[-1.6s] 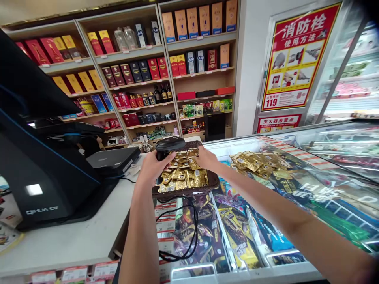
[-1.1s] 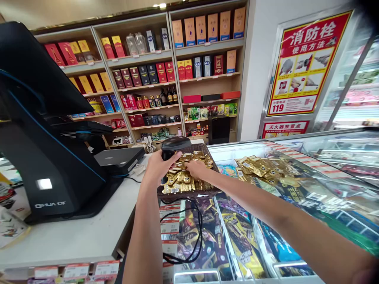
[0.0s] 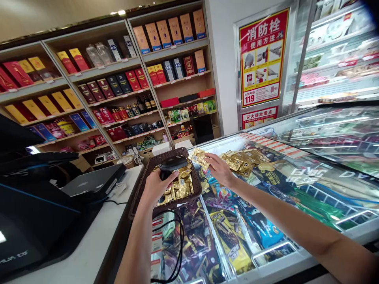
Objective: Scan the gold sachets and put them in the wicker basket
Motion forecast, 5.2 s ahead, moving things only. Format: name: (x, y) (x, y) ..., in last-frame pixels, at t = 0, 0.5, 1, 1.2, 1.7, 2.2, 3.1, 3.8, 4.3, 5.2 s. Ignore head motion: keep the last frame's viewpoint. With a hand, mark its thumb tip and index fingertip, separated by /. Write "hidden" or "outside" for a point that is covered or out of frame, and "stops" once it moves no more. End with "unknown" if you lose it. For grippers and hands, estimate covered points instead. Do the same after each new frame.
black barcode scanner: (172, 165) (177, 165) (183, 166) (183, 166) (184, 166) (166, 166) hidden (177, 163) (178, 163) (172, 163)
gold sachet: (201, 158) (204, 158) (207, 157) (207, 158) (208, 158) (224, 161) hidden hidden hidden hidden
gold sachet: hidden hidden hidden hidden hidden hidden (180, 168) (210, 155) (211, 156) (217, 160)
left hand: (179, 173)/(174, 178) (183, 174)/(177, 177) (189, 174)/(182, 177) (189, 174)/(183, 177) (190, 174)/(183, 178) (174, 171)/(169, 176) unknown
right hand: (209, 165)/(202, 161) (207, 162)/(208, 154) (209, 160)/(210, 155) (210, 160)/(211, 155) (212, 161)/(211, 157) (226, 162)/(224, 156) (182, 172)/(185, 165) (210, 152)/(212, 152) (212, 152)/(212, 151) (220, 157)/(220, 154)

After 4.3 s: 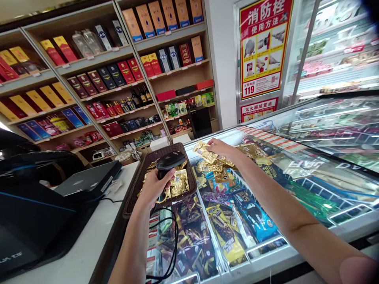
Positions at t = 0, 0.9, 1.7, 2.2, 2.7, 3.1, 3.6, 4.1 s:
black barcode scanner: (170, 162) (163, 162) (127, 169) (133, 166) (165, 156) (177, 146) (184, 152) (186, 153)
gold sachet: (205, 152) (213, 156) hidden hidden hidden hidden hidden hidden
gold sachet: hidden hidden (170, 164) (171, 165) (206, 158) (215, 144) stops
left hand: (177, 170)/(173, 176) (170, 171)/(167, 177) (135, 173)/(135, 176) (142, 171)/(141, 175) (174, 162)/(170, 165) (186, 153)/(181, 159) (193, 160)/(187, 167) (194, 162)/(188, 168)
right hand: (206, 149)/(207, 147) (215, 153)/(216, 150) (168, 164)/(172, 161) (173, 169)/(175, 160) (209, 158)/(208, 153) (220, 145)/(216, 142) (217, 144)/(215, 145) (219, 144)/(216, 145)

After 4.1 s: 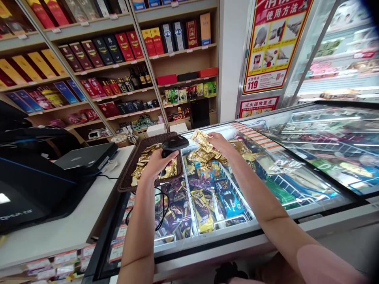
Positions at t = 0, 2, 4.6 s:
black barcode scanner: (174, 144) (157, 146) (157, 145)
left hand: (180, 153)/(175, 157) (164, 152)/(160, 156) (164, 151)/(159, 155)
right hand: (206, 139)/(204, 139) (228, 143)/(230, 140) unknown

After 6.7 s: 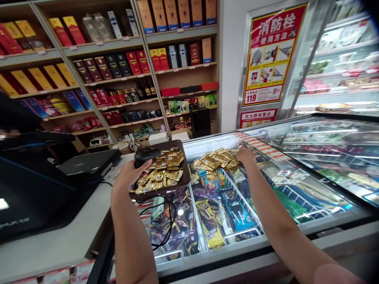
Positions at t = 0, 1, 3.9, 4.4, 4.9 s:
right hand: (236, 152)/(241, 150) (170, 172)/(168, 163) unknown

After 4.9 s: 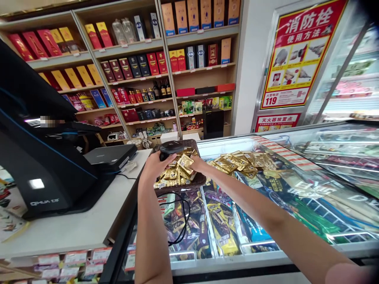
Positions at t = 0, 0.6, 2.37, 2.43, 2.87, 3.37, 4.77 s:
black barcode scanner: (171, 148) (187, 149) (187, 149) (187, 149) (164, 153) (159, 152) (195, 148)
gold sachet: (186, 164) (223, 151) hidden (243, 156) hidden hidden hidden
left hand: (177, 155)/(172, 158) (193, 157)/(185, 162) (192, 158)/(185, 162) (192, 158)/(185, 162) (171, 158)/(165, 163) (166, 157)/(162, 163) (203, 158)/(193, 162)
right hand: (188, 167)/(187, 162) (224, 157)/(224, 149) unknown

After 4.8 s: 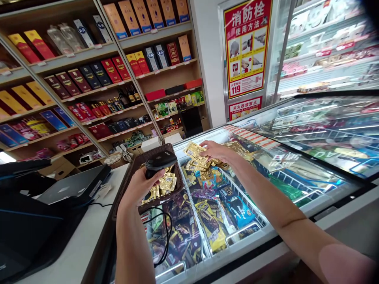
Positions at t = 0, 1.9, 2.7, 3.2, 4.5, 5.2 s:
black barcode scanner: (159, 163) (140, 165) (130, 170) (141, 163) (171, 164) (162, 162)
gold sachet: hidden hidden (162, 173) (192, 162) (199, 157) (233, 140)
left hand: (167, 172)/(162, 176) (149, 173)/(144, 178) (136, 177)/(136, 179) (149, 171)/(147, 176) (176, 174)/(171, 179) (168, 172)/(161, 176)
right hand: (199, 156)/(198, 148) (217, 147)/(218, 146) (162, 178)/(164, 174) (195, 158)/(195, 154) (203, 156)/(199, 151) (235, 139)/(235, 137)

